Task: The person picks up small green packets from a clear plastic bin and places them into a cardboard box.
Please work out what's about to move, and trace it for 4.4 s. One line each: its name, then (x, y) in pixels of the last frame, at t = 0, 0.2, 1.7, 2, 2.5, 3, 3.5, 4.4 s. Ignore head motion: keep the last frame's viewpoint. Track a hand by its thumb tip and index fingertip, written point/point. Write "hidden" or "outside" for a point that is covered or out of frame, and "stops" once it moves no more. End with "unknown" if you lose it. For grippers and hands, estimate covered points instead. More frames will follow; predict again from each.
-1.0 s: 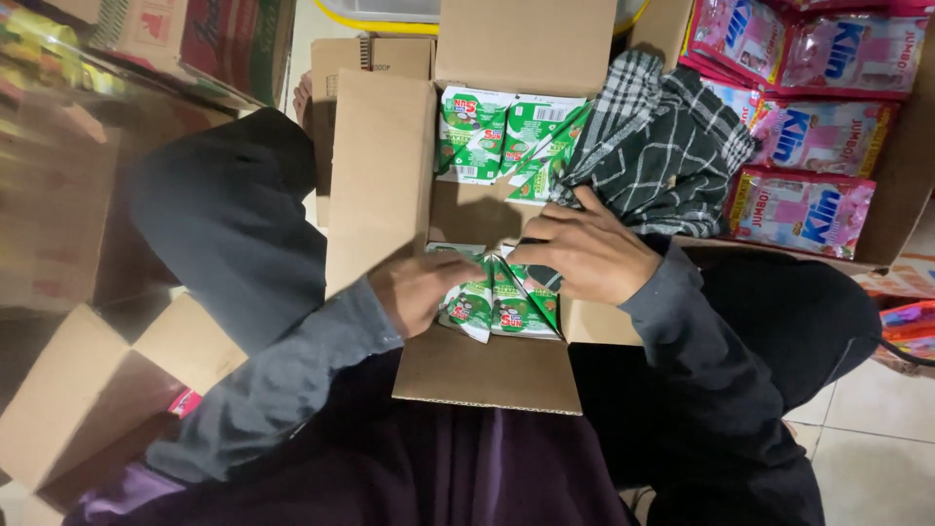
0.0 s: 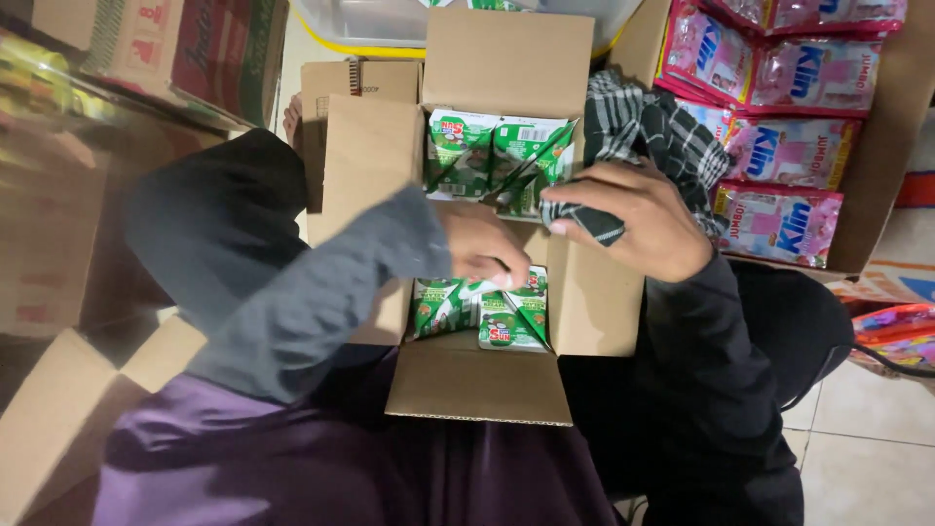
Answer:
black and white plaid cloth: (650, 146) (647, 143) (671, 141) (663, 139) (640, 128) (651, 149) (649, 143) (649, 138)
small green triangular packet: (485, 288) (521, 288) (524, 247) (519, 242) (522, 233) (520, 240) (529, 225) (529, 249)
left hand: (506, 287)/(506, 290) (545, 280)/(545, 279) (504, 251)/(510, 225) (505, 255)/(500, 211) (503, 241)/(499, 207) (499, 242)/(520, 218) (515, 223)/(512, 206) (519, 251)/(536, 217)
right hand: (559, 232)/(545, 200) (568, 211)/(559, 176) (578, 194)/(570, 159) (574, 193)/(566, 158) (594, 175)/(589, 153) (556, 208)/(542, 170) (566, 208)/(547, 175) (554, 191)/(546, 163)

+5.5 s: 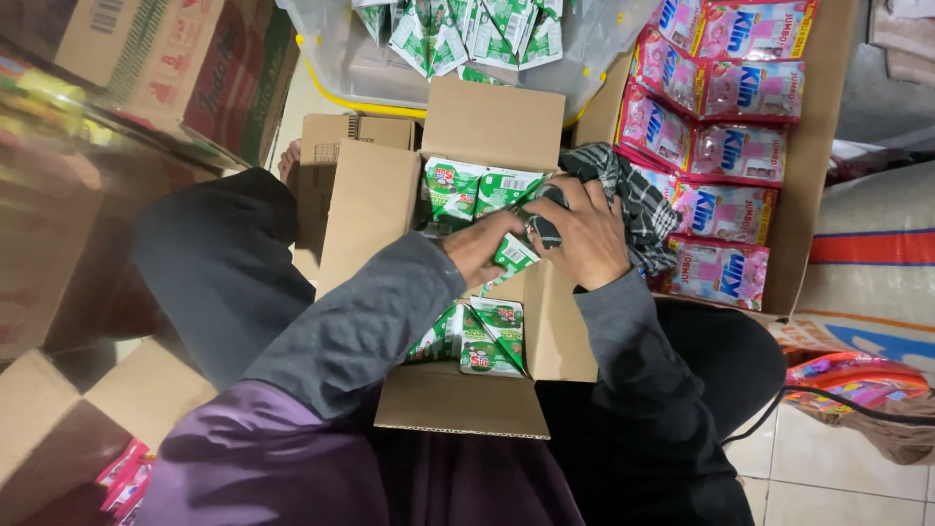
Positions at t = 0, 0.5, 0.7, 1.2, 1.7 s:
left hand: (499, 274)/(520, 233) (506, 256)/(518, 249) (489, 283)/(495, 239) (485, 283)/(489, 245) (470, 262)/(484, 239)

